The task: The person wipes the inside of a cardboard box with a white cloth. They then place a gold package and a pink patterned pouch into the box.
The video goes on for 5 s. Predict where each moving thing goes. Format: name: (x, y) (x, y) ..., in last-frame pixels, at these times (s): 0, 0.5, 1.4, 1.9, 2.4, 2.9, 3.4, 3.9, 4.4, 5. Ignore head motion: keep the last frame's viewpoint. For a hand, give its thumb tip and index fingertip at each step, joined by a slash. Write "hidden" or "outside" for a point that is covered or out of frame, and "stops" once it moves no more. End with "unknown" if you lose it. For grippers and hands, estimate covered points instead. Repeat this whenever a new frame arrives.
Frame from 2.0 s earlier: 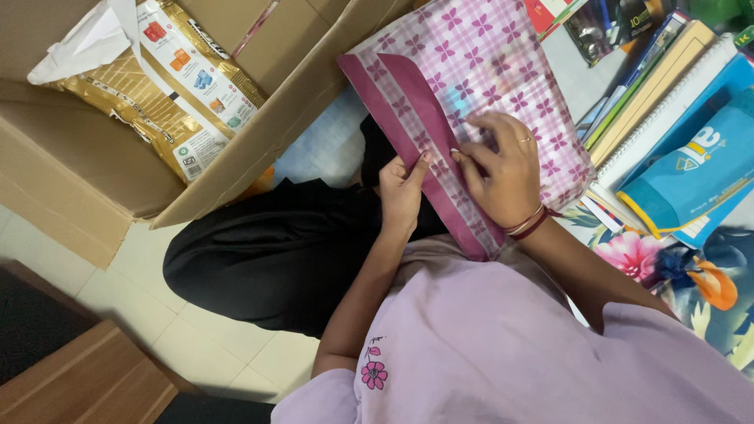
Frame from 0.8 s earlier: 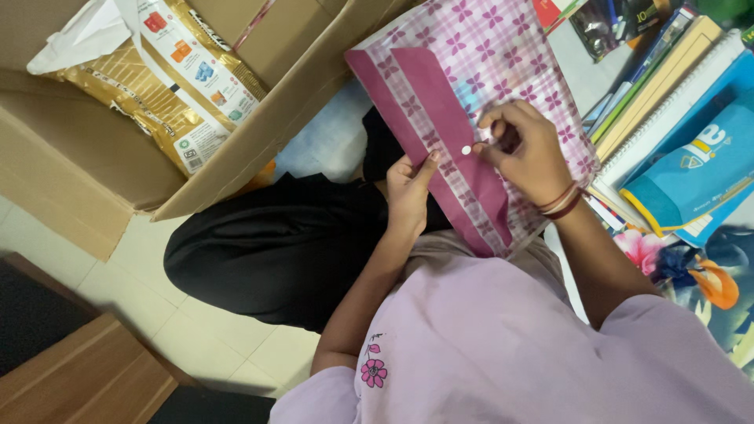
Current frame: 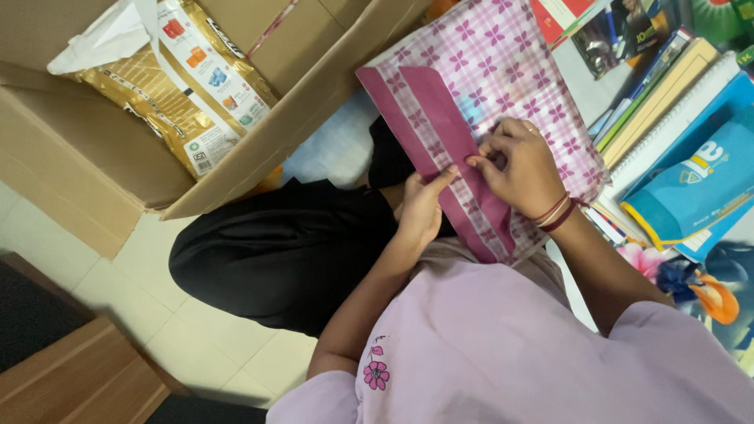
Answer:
pink patterned pouch: (485, 120) (489, 127) (502, 135) (506, 145) (512, 94) outside (196, 80) (215, 92) (218, 89) (223, 90)
left hand: (452, 169)/(452, 158) (458, 171)/(457, 163) (467, 172)/(465, 166) (472, 176)/(472, 170) (443, 142)/(433, 116) outside (167, 115)/(146, 92) (197, 118)/(186, 109) (192, 111)/(185, 109) (208, 90)/(145, 33)
right hand: (470, 163)/(484, 156) (475, 167)/(486, 151) (485, 164)/(509, 142) (521, 140)/(550, 98) (593, 82)/(583, 71) outside (232, 83)/(237, 39) (222, 84)/(228, 21) (202, 111)/(156, 47) (217, 118)/(171, 52)

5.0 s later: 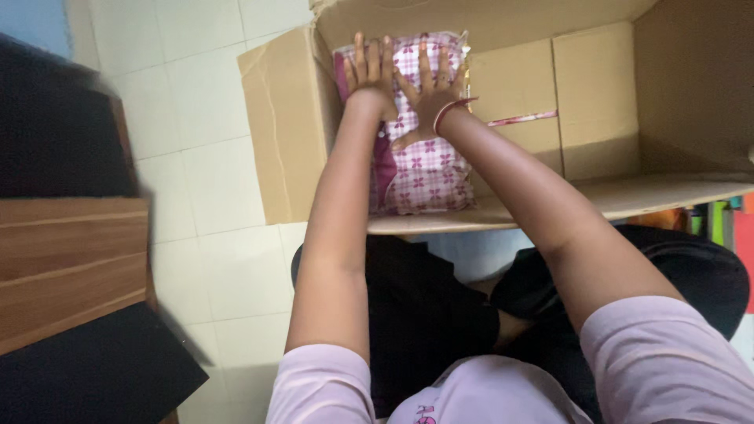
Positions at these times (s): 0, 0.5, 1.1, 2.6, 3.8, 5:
left hand: (393, 113)/(385, 41) (408, 133)/(389, 50) (409, 130)/(390, 45) (403, 133)/(383, 53) stops

